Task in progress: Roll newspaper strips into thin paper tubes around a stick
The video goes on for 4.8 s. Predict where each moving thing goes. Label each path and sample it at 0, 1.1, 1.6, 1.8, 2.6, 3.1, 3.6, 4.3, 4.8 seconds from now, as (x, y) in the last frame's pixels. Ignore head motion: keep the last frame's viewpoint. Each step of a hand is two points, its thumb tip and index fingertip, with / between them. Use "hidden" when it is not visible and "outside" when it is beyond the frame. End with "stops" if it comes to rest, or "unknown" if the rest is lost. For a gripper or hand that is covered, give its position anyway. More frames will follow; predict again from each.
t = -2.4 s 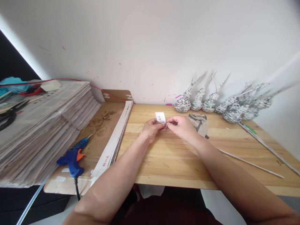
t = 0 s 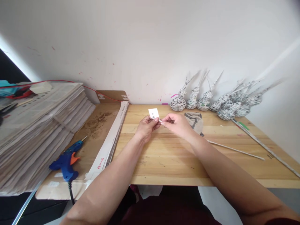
rolled white paper tube: (211, 142) (214, 146) (193, 139) (191, 140) (206, 141) (206, 138) (208, 145) (210, 145) (207, 141)
grey cloth rag: (195, 122) (195, 122) (193, 118) (184, 121) (182, 118) stops
right hand: (161, 123)/(163, 123) (167, 119)/(167, 118) (177, 113)/(179, 117) (174, 111)/(178, 118) (161, 123)/(159, 122) (162, 122)/(159, 122) (162, 122)/(161, 123) (160, 125)/(161, 124) (162, 122)/(162, 126)

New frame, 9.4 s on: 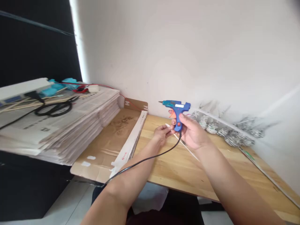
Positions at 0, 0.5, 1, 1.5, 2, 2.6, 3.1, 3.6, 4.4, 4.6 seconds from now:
rolled white paper tube: (193, 155) (178, 138) (178, 136) (178, 135) (178, 135) (178, 135) (191, 153) (190, 154) (189, 155) (171, 127)
blue hot glue gun: (178, 110) (191, 132) (188, 135) (186, 135) (186, 135) (186, 135) (179, 116) (118, 130) (107, 140) (107, 140)
right hand: (179, 116)/(174, 115) (187, 131)/(182, 134) (184, 136)/(182, 140) (182, 137)/(181, 142) (182, 137)/(181, 141) (182, 136)/(181, 140) (174, 120)/(172, 120) (112, 139)/(120, 127) (118, 143)/(123, 142) (167, 135)/(166, 135)

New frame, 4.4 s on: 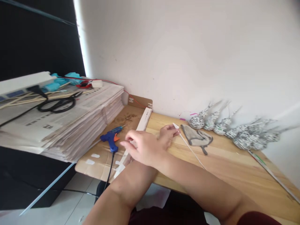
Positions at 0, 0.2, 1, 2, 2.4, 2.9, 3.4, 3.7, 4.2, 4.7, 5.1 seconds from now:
rolled white paper tube: (197, 157) (179, 127) (233, 157) (233, 151) (233, 155) (233, 155) (233, 154) (234, 155) (234, 153) (232, 154) (243, 161)
left hand: (180, 129)/(177, 127) (181, 129)/(178, 128) (181, 129)/(179, 127) (183, 130)/(181, 129) (184, 129)/(181, 129) (184, 129)/(181, 129) (185, 129)/(181, 129) (186, 129)/(182, 128) (186, 129)/(183, 127) (184, 129)/(180, 120) (187, 130)/(181, 120)
right hand: (124, 143)/(129, 141) (175, 136)/(174, 135) (187, 133)/(181, 130) (189, 133)/(185, 132) (189, 133)/(186, 133) (190, 134)/(186, 133) (190, 133)/(187, 132) (190, 133)/(187, 132) (190, 133)/(187, 132) (189, 133)/(187, 132) (188, 132)/(187, 135)

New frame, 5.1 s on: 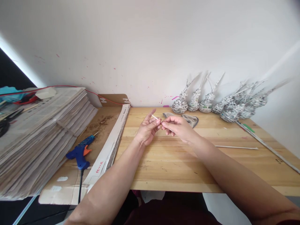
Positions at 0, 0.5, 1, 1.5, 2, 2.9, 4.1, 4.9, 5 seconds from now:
rolled white paper tube: (218, 146) (211, 138) (209, 136) (200, 130) (283, 155) (223, 132) stops
grey cloth rag: (186, 120) (186, 120) (186, 120) (186, 120) (186, 120) (179, 124) (163, 116) stops
left hand: (160, 121)/(155, 109) (163, 122)/(162, 122) (160, 120)/(158, 122) (151, 117)/(152, 116) (156, 119)/(157, 119) (156, 116)/(155, 124) (148, 115)/(152, 126) (113, 149)/(105, 139) (112, 148)/(106, 141)
right hand: (162, 123)/(163, 125) (167, 122)/(164, 120) (166, 122)/(161, 122) (170, 118)/(168, 120) (226, 129)/(224, 132) (190, 124)/(192, 120) (152, 119)/(154, 126) (152, 128)/(149, 129) (152, 128)/(149, 130)

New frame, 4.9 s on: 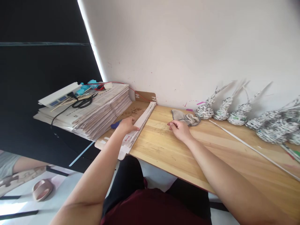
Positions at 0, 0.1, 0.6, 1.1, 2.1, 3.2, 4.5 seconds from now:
newspaper strip with red print: (139, 125) (138, 125) (136, 126) (143, 123) (177, 114) (168, 123) (167, 124)
left hand: (138, 130)/(135, 122) (138, 130)/(135, 123) (135, 124)/(135, 125) (143, 119)/(143, 120) (145, 133)/(143, 125) (146, 132)/(140, 123) (135, 133)/(139, 126)
right hand: (171, 124)/(168, 125) (171, 124)/(168, 125) (172, 123)/(169, 124) (170, 122)/(167, 124) (185, 111)/(184, 115) (172, 118)/(174, 123) (170, 122)/(171, 126)

